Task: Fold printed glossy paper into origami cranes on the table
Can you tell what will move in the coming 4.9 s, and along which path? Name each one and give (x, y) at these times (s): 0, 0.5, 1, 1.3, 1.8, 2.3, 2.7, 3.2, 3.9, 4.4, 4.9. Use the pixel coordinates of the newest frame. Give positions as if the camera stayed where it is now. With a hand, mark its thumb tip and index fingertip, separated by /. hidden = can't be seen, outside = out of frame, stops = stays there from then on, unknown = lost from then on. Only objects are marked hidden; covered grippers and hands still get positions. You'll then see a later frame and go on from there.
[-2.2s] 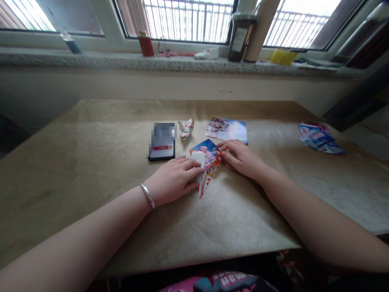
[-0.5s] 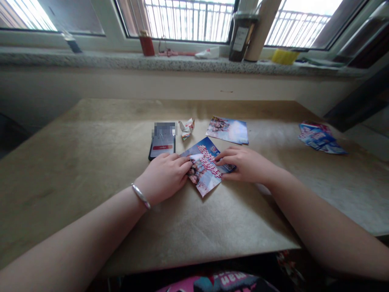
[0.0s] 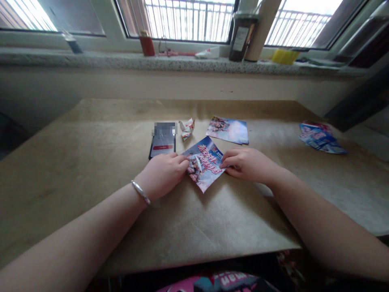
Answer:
blue printed glossy paper square: (205, 163) (205, 157) (207, 154) (205, 154) (205, 154) (205, 154) (205, 154) (206, 153) (205, 155) (204, 160) (201, 161)
left hand: (185, 169)/(185, 169) (183, 167)/(181, 168) (186, 169)/(191, 159) (194, 175)/(198, 164) (194, 176)/(194, 166) (189, 168)/(183, 166) (189, 171)/(187, 164) (190, 170)/(194, 151) (193, 169)/(197, 160) (197, 179)/(201, 176) (198, 185)/(197, 181)
right hand: (226, 169)/(222, 171) (228, 166)/(225, 169) (226, 160)/(226, 160) (224, 159)/(215, 151) (218, 167)/(214, 169) (224, 165)/(224, 164) (221, 162)/(219, 151) (223, 156)/(220, 150) (224, 164)/(222, 166) (221, 171)/(220, 174) (217, 174)/(216, 177)

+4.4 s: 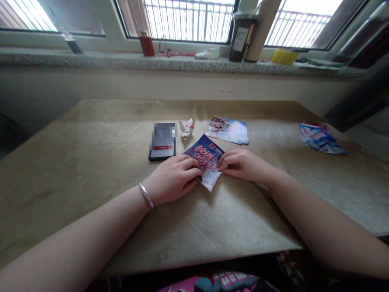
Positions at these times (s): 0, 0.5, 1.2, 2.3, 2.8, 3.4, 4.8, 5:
left hand: (198, 180)/(202, 177) (199, 185)/(197, 181) (204, 187)/(199, 185) (192, 171)/(187, 173) (197, 171)/(195, 168) (196, 171)/(191, 173) (194, 167)/(188, 168) (194, 167)/(188, 168)
right hand: (222, 171)/(221, 174) (218, 175)/(217, 177) (215, 178)/(213, 179) (217, 172)/(213, 169) (223, 173)/(220, 173) (221, 173)/(216, 172) (217, 173)/(211, 173) (216, 172)/(211, 172)

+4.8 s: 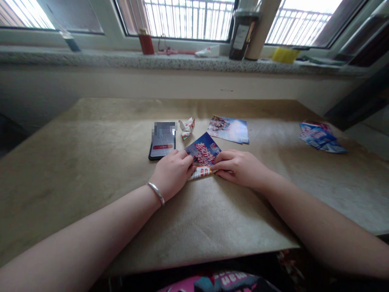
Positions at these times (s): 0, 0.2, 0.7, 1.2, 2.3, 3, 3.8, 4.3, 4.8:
left hand: (195, 166)/(189, 168) (195, 166)/(189, 167) (197, 170)/(194, 171) (198, 172)/(196, 169) (198, 177)/(199, 169) (206, 184)/(206, 169) (207, 184)/(208, 168) stops
right hand: (218, 172)/(213, 172) (217, 171)/(212, 172) (218, 169)/(213, 168) (217, 168)/(213, 167) (221, 167)/(218, 168) (224, 166)/(220, 168) (232, 166)/(228, 169) (234, 165)/(229, 168) (236, 165)/(233, 169)

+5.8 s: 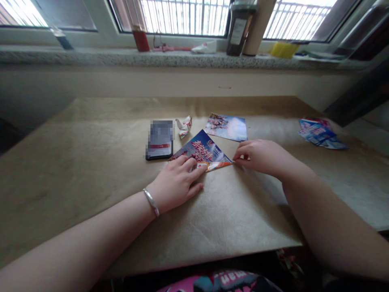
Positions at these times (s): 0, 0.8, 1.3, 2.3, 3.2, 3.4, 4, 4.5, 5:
right hand: (239, 159)/(236, 163) (223, 167)/(222, 172) (218, 170)/(217, 175) (223, 168)/(224, 172) (238, 162)/(237, 168) (241, 162)/(238, 168) (228, 164)/(224, 166) (218, 170)/(216, 174) (217, 171)/(214, 172)

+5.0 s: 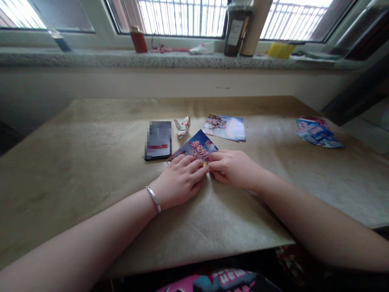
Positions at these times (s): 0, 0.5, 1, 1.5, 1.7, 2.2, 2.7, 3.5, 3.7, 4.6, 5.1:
blue printed glossy paper square: (198, 154) (198, 154) (198, 156) (196, 156) (196, 157) (195, 157) (197, 156) (209, 164) (208, 167) (203, 166) (201, 166)
left hand: (202, 182)/(207, 171) (200, 179)/(203, 173) (193, 178)/(194, 179) (186, 178)/(186, 182) (184, 178)/(187, 183) (179, 182)/(181, 188) (189, 179)/(196, 173) (191, 177)/(203, 179) (191, 177)/(201, 179) (191, 178)/(201, 170) (190, 179)/(190, 176)
right hand: (213, 171)/(210, 173) (213, 171)/(209, 173) (214, 172)/(212, 174) (215, 171)/(209, 174) (215, 172)/(209, 174) (213, 172)/(210, 175) (214, 168)/(212, 171) (216, 161)/(210, 157) (216, 160)/(213, 159) (217, 156)/(213, 156) (218, 164)/(214, 158)

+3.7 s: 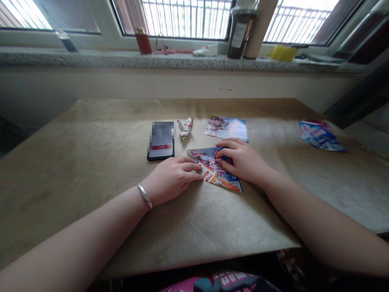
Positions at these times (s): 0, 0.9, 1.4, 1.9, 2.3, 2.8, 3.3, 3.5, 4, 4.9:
left hand: (195, 177)/(205, 179) (195, 178)/(205, 170) (195, 179)/(194, 176) (198, 184)/(201, 166) (197, 180)/(201, 162) (198, 182)/(205, 168) (199, 183)/(207, 177) (199, 182)/(207, 178) (197, 182)/(209, 171) (198, 179)/(210, 175)
right hand: (220, 161)/(217, 160) (221, 157)/(217, 157) (222, 165)/(218, 159) (224, 175)/(219, 162) (228, 173)/(221, 168) (230, 171)/(222, 173) (227, 172)/(226, 176) (226, 170)/(224, 174) (220, 162)/(223, 163) (217, 159)/(221, 161)

